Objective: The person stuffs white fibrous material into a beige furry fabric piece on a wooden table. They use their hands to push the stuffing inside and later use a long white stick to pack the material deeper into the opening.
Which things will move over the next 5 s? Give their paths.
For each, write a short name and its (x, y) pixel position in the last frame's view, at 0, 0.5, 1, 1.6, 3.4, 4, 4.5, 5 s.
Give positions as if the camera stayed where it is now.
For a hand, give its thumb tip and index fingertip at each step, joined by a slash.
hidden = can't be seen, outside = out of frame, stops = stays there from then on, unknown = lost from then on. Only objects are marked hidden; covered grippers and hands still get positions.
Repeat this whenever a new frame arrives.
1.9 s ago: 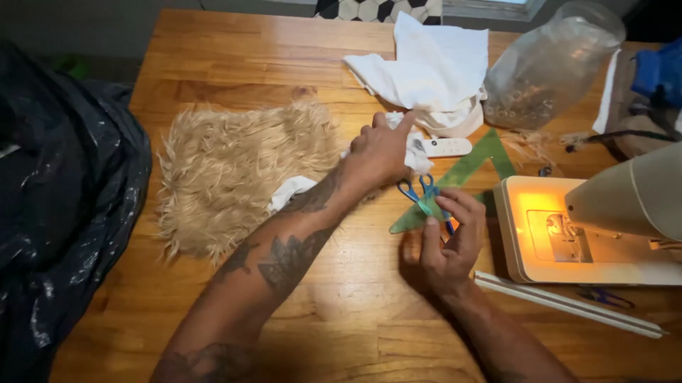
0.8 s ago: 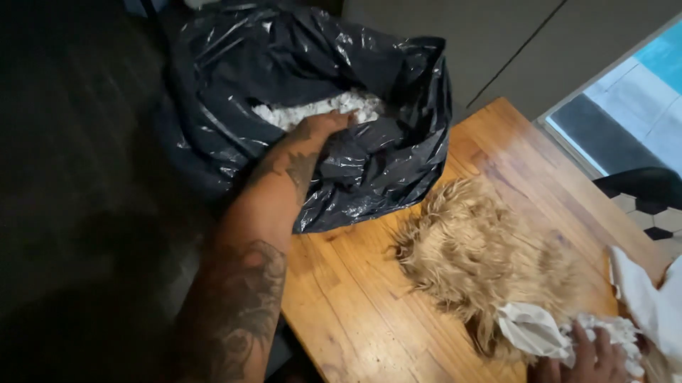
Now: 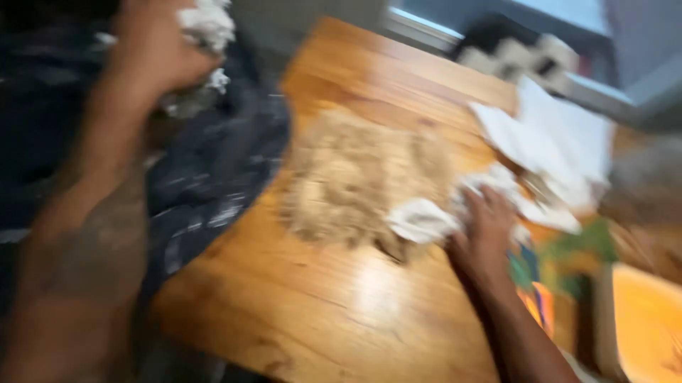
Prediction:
small clump of white stuffing: (205, 37) (462, 179) (473, 187) stops
large heap of white stuffing: hidden hidden hidden (182, 141) (423, 40) (545, 201) (527, 199) (527, 199)
left hand: (214, 55)/(213, 21) (448, 196)/(467, 161) (398, 186)/(410, 120) (178, 185)/(146, 166) (414, 90)/(422, 59) (525, 204)/(581, 191) (431, 189)/(433, 156) (385, 195)/(382, 177)
right hand: (449, 228)/(464, 191) (426, 219)/(475, 162) (405, 249)/(428, 190) (174, 170)/(186, 155) (390, 61)/(392, 53) (505, 226)/(562, 193) (525, 249)/(577, 207) (449, 228)/(441, 188)

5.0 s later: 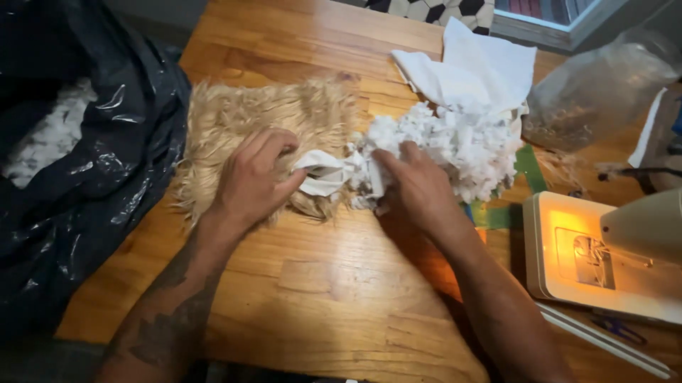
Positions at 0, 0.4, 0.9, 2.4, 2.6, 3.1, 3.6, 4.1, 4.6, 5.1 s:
beige furry fabric cover: (266, 144) (262, 149) (270, 150) (270, 177) (270, 174) (272, 169) (273, 169) (272, 164) (261, 167) (264, 163)
handful of white stuffing: (373, 170) (411, 156) (393, 195) (338, 208) (339, 215) (338, 214) (334, 226) (340, 206) (329, 201) (328, 208)
left hand: (303, 170)/(292, 151) (317, 171)/(317, 167) (330, 182)/(321, 177) (323, 168)/(322, 182) (337, 182)/(331, 195) (328, 190)/(314, 192) (342, 198)/(319, 202) (343, 195)/(318, 202) (330, 171)/(321, 183) (339, 192)/(327, 204)
right hand: (387, 195)/(370, 153) (419, 168)/(424, 132) (392, 240)/(403, 157) (335, 214)/(339, 194) (342, 213)/(339, 199) (349, 216)/(336, 174) (346, 205)/(342, 189) (342, 197)/(347, 185) (333, 205)/(330, 187) (327, 213)/(328, 203)

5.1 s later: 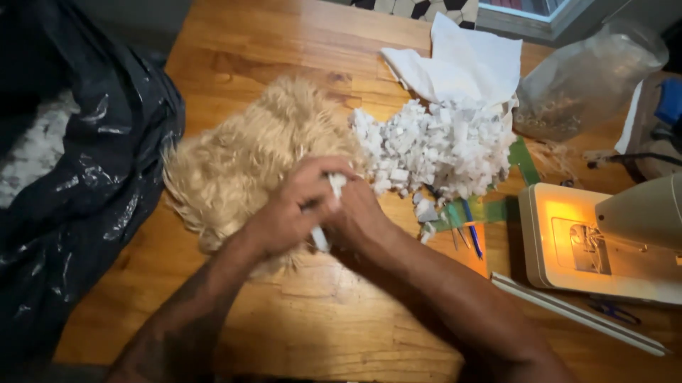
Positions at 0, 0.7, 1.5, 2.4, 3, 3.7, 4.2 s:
beige furry fabric cover: (261, 170) (254, 176) (254, 178) (249, 186) (246, 181) (244, 180) (237, 181)
handful of white stuffing: (326, 211) (315, 224) (317, 221) hidden hidden hidden hidden
left hand: (339, 197)/(326, 209) (323, 173)/(319, 189) (325, 171)/(322, 186) (316, 165)/(312, 181) (311, 181)/(308, 185) (305, 182)/(311, 176) (299, 189)/(321, 169)
right hand: (325, 216)/(325, 206) (322, 201)/(315, 189) (324, 195)/(317, 180) (338, 251)/(338, 242) (357, 228)/(355, 209) (344, 193)/(346, 182) (311, 207)/(310, 202)

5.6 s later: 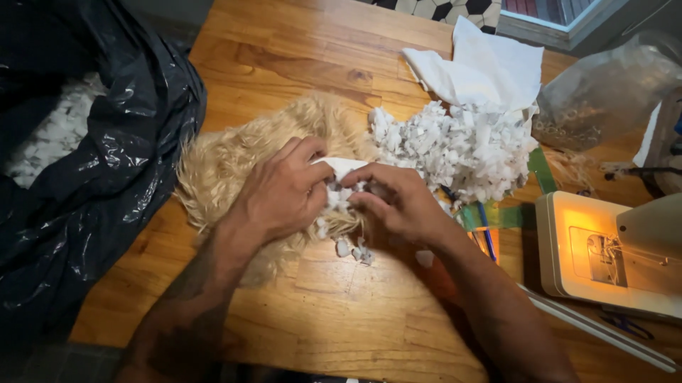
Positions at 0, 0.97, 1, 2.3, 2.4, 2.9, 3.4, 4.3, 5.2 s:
left hand: (323, 188)/(322, 184) (345, 192)/(334, 197) (345, 192)/(335, 197) (336, 190)/(327, 191) (334, 186)/(324, 187) (342, 198)/(330, 199) (328, 181)/(319, 197) (317, 191)/(341, 188) (335, 197)/(320, 202)
right hand: (350, 201)/(343, 185) (351, 223)/(350, 214) (358, 223)/(358, 214) (397, 220)/(397, 216) (394, 236)/(393, 225) (347, 266)/(342, 262) (387, 216)/(388, 205) (398, 263)/(377, 246) (376, 274)/(367, 270)

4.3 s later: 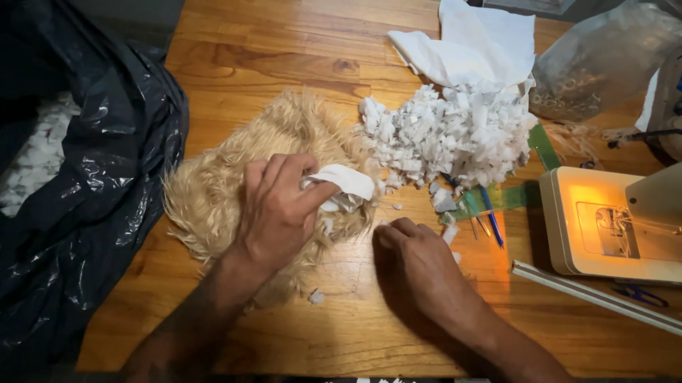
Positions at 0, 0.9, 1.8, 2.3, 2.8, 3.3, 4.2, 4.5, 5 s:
beige furry fabric cover: (264, 194) (265, 196) (269, 198) (261, 191) (250, 185) (248, 189) (246, 184) (247, 190) (254, 196)
handful of white stuffing: hidden hidden hidden hidden hidden (471, 142) (548, 125) (396, 228) (329, 206)
left hand: (312, 191)/(337, 186) (331, 196)/(317, 203) (330, 182)/(327, 195) (341, 190)/(332, 199) (325, 179)/(319, 188) (329, 182)/(318, 188) (331, 181)/(322, 186) (330, 182)/(321, 185) (316, 173)/(313, 187)
right hand: (403, 256)/(380, 240) (381, 269)/(373, 266) (340, 200)/(341, 198) (334, 222)/(335, 219) (347, 241)/(325, 213) (474, 139)/(476, 115) (531, 123)/(553, 94) (400, 248)/(412, 217) (314, 216)/(318, 193)

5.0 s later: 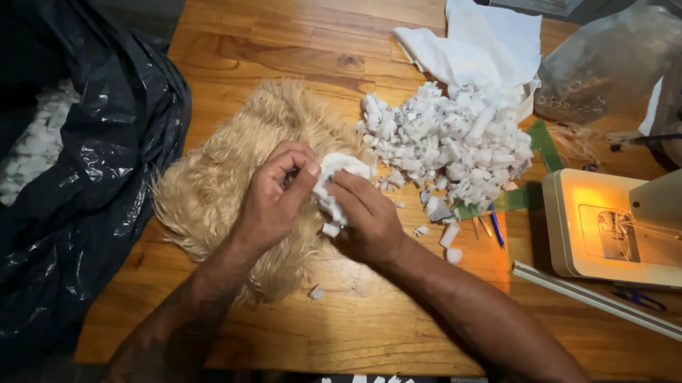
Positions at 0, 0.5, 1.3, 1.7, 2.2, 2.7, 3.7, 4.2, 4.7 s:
beige furry fabric cover: (256, 189) (254, 185) (251, 186) (252, 182) (254, 182) (245, 177) (245, 176) (251, 187) (261, 188)
handful of white stuffing: (330, 202) (345, 200) (332, 201) (338, 204) (330, 209) (327, 209) hidden hidden hidden
left hand: (319, 168)/(315, 182) (348, 213)/(331, 187) (324, 194)/(321, 170) (330, 183)/(324, 169) (330, 180)/(322, 184) (326, 181)/(318, 180) (317, 179)/(323, 169) (329, 173)/(323, 172) (336, 172)/(357, 154)
right hand: (315, 212)/(320, 188) (341, 217)/(332, 195) (350, 222)/(332, 190) (354, 213)/(338, 200) (343, 211)/(330, 199) (348, 219)/(330, 196) (328, 216)/(328, 204) (367, 204)/(363, 188) (425, 133)/(458, 104)

